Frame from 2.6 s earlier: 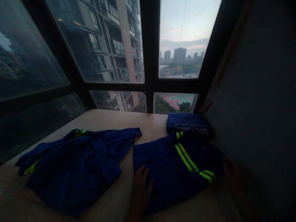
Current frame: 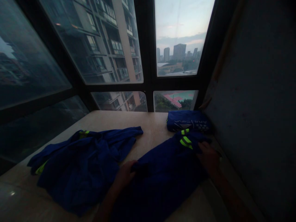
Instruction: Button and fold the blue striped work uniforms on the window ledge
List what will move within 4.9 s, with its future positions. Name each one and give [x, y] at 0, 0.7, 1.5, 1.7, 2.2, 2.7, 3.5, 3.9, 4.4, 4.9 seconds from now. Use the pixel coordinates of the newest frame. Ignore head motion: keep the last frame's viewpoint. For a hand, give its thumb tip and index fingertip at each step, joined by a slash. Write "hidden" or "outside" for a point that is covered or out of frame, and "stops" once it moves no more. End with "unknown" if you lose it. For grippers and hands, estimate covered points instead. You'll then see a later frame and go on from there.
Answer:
blue work shirt with neon stripes: [162, 176] [158, 165] [158, 162] [160, 162] [161, 163] [166, 168] [166, 170] stops
left hand: [134, 172]/[139, 163] [132, 168]/[133, 157] [114, 166]/[115, 158] [138, 177]/[143, 174] [147, 195]/[149, 183] [145, 191]/[150, 187] [139, 200]/[140, 197] [142, 206]/[144, 209] [151, 194]/[151, 203] [151, 194]/[151, 208]
right hand: [198, 150]/[195, 144] [159, 173]/[151, 165] [204, 167]/[197, 160] [178, 166]/[172, 161] [170, 186]/[167, 187] [178, 220]/[171, 214] [152, 212]/[147, 201] [154, 204]/[149, 207] [155, 197]/[151, 197] [157, 194]/[155, 196]

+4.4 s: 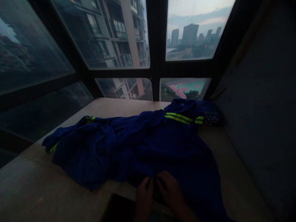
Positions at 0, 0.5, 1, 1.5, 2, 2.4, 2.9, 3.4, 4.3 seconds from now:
left hand: [155, 177]/[155, 185] [156, 177]/[155, 188] [142, 183]/[142, 186] [143, 179]/[146, 181] [158, 172]/[158, 168] [156, 171]/[161, 169] [156, 170]/[161, 170] [140, 178]/[149, 171] [160, 155]/[165, 154]
right hand: [159, 180]/[155, 180] [161, 178]/[158, 179] [177, 168]/[174, 168] [171, 171]/[166, 164] [165, 170]/[161, 169] [164, 171]/[160, 168] [165, 167]/[161, 165] [194, 162]/[192, 156] [168, 155]/[165, 153]

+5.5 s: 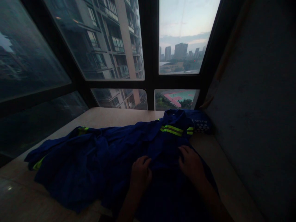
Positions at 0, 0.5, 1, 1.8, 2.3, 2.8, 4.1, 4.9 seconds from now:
left hand: [146, 168]/[151, 159] [162, 152]/[164, 147] [161, 151]/[164, 150] [162, 152]/[165, 153] [162, 153]/[165, 155] [162, 154]/[166, 153] [160, 149]/[162, 146] [159, 149]/[163, 148]
right hand: [180, 156]/[177, 148] [168, 148]/[165, 148] [165, 151]/[162, 149] [165, 153]/[163, 151] [165, 151]/[163, 151] [167, 150]/[165, 151] [165, 146]/[162, 147] [163, 148]/[161, 148]

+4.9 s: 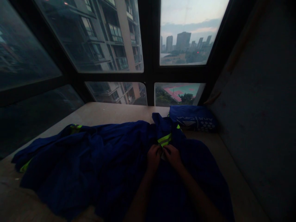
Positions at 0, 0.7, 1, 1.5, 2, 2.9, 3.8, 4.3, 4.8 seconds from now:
blue work shirt with neon stripes: [166, 174] [166, 174] [165, 174] [165, 175] [169, 179] [147, 162] [73, 149] [81, 153] [80, 156]
left hand: [159, 150]/[163, 149] [161, 150]/[164, 149] [160, 150]/[163, 149] [159, 149]/[163, 145] [114, 129]/[115, 124] [154, 169]/[148, 152] [72, 145]/[75, 133] [125, 151]/[127, 145] [146, 157]/[149, 158]
right hand: [164, 148]/[161, 148] [165, 148]/[162, 150] [163, 149]/[161, 148] [170, 144]/[168, 143] [223, 117]/[220, 117] [156, 163]/[150, 154] [181, 170]/[176, 167] [181, 168]/[176, 166] [202, 141]/[203, 134]

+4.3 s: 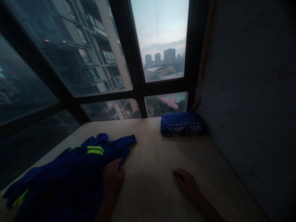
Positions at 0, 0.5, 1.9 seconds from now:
blue work shirt with neon stripes: [183, 123] [183, 123] [169, 172]
left hand: [121, 167]/[122, 160] [143, 170]/[146, 171] [131, 170]/[133, 163]
right hand: [177, 176]/[173, 175] [194, 145]/[194, 138] [174, 155]/[169, 149]

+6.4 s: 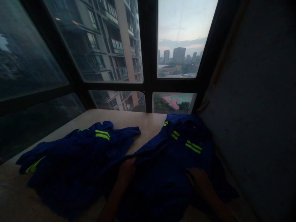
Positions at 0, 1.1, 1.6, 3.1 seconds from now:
left hand: [132, 166]/[138, 159] [143, 203]/[142, 192] [145, 203]/[143, 193] [143, 206]/[145, 205]
right hand: [188, 174]/[185, 171] [183, 133]/[188, 130] [191, 126]/[192, 123] [153, 208]/[149, 207]

